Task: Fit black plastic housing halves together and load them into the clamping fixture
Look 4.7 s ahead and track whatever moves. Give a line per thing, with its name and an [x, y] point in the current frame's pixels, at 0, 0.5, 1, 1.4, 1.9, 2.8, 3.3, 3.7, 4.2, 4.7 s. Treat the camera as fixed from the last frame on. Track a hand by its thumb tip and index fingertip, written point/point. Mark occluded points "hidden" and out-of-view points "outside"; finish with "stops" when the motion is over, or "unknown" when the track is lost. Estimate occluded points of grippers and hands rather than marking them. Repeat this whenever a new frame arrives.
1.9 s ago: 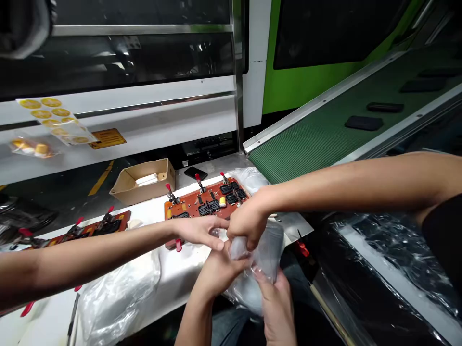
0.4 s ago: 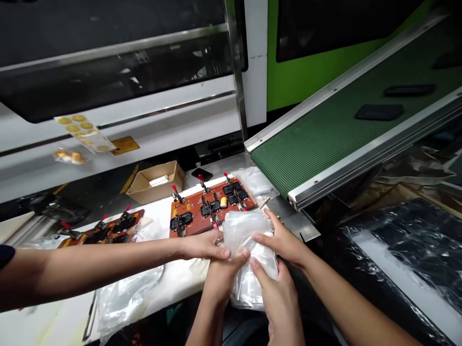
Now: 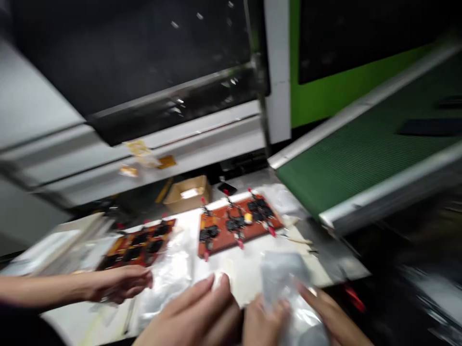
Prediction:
stack of clear plastic bags: [290, 293] [298, 294] [306, 295] [301, 288] [309, 286] [308, 272] [305, 265] [320, 268] [296, 244] [284, 212]

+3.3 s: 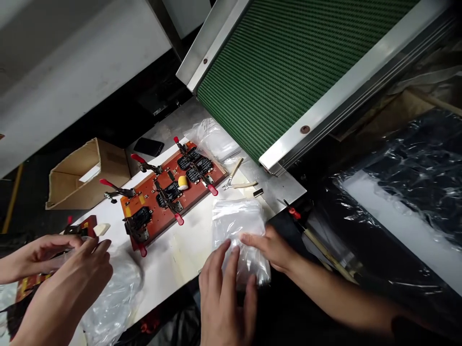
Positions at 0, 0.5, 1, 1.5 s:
stack of clear plastic bags: [240, 238] [253, 248] [227, 216] [209, 172]
left hand: [244, 279]/[241, 256] [220, 219]/[223, 202] [196, 139]/[197, 137] [199, 139]/[197, 134]
right hand: [241, 236]/[235, 229] [259, 249]/[248, 239] [234, 201]/[232, 197] [205, 162]/[208, 165]

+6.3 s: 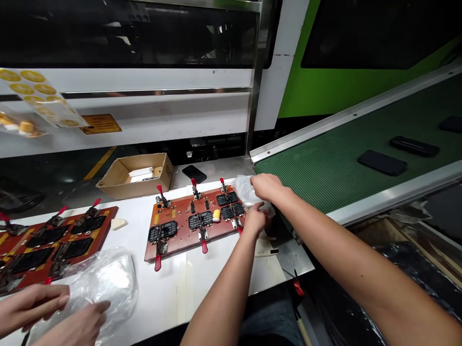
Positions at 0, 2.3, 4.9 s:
black plastic housing half: hidden [216, 279] [184, 299]
right hand: [254, 189]/[256, 185] [237, 283]/[224, 279] unknown

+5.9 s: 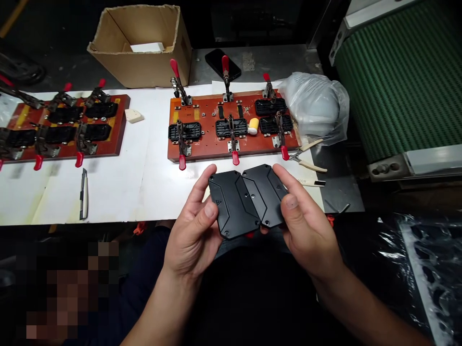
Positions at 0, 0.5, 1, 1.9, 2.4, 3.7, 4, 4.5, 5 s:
black plastic housing half: [233, 204] [229, 210] [223, 213] [247, 223] [286, 229] [266, 229] [271, 233] [271, 233] [279, 230]
black plastic housing half: [266, 195] [262, 194] [264, 194] [263, 214] [283, 219] [267, 219] [272, 221] [272, 223] [275, 219]
left hand: [221, 205]/[212, 168] [219, 212]/[205, 173] [213, 206]/[215, 182] [264, 232]/[253, 202] [266, 236]/[271, 211] [269, 238]/[269, 221] [279, 241]/[279, 221] [279, 241]/[280, 225] [275, 244]/[272, 215]
right hand: [284, 197]/[277, 168] [272, 200]/[272, 167] [275, 201]/[272, 172] [260, 207]/[255, 195] [298, 235]/[299, 220] [279, 238]/[278, 215] [270, 244]/[266, 222] [276, 243]/[274, 204] [286, 235]/[289, 214]

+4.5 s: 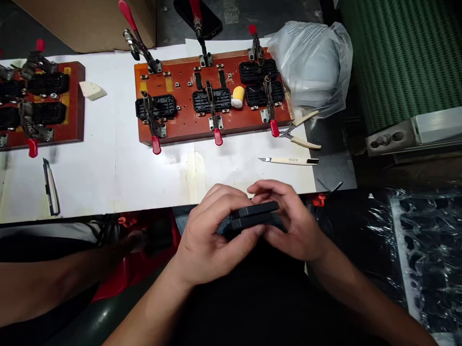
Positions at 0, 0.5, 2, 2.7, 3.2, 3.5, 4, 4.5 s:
black plastic housing half: [249, 223] [259, 218] hidden [83, 169] [115, 160] [115, 160] hidden hidden
black plastic housing half: [253, 210] [255, 206] [217, 210] [224, 230] [230, 178] [227, 182] [185, 118] [209, 71]
left hand: [259, 230]/[260, 213] [256, 233]/[251, 201] [191, 191]/[210, 175] [110, 159]/[76, 156] [191, 185]/[182, 167] [218, 181]/[208, 160] [172, 106]/[152, 89] [202, 51]/[194, 60]
right hand: [257, 231]/[255, 189] [268, 222]/[273, 199] [248, 224]/[244, 202] [237, 231]/[242, 238] [243, 192]/[242, 199] [254, 181]/[251, 188] [266, 164]/[256, 164] [259, 175]/[250, 174]

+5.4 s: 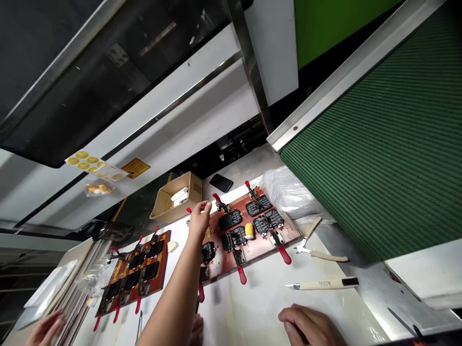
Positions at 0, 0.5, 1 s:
red-handled toggle clamp: [219, 204] [226, 202] [209, 215]
left hand: [214, 200]/[213, 203] [226, 193]/[225, 198] [195, 244]/[201, 236]

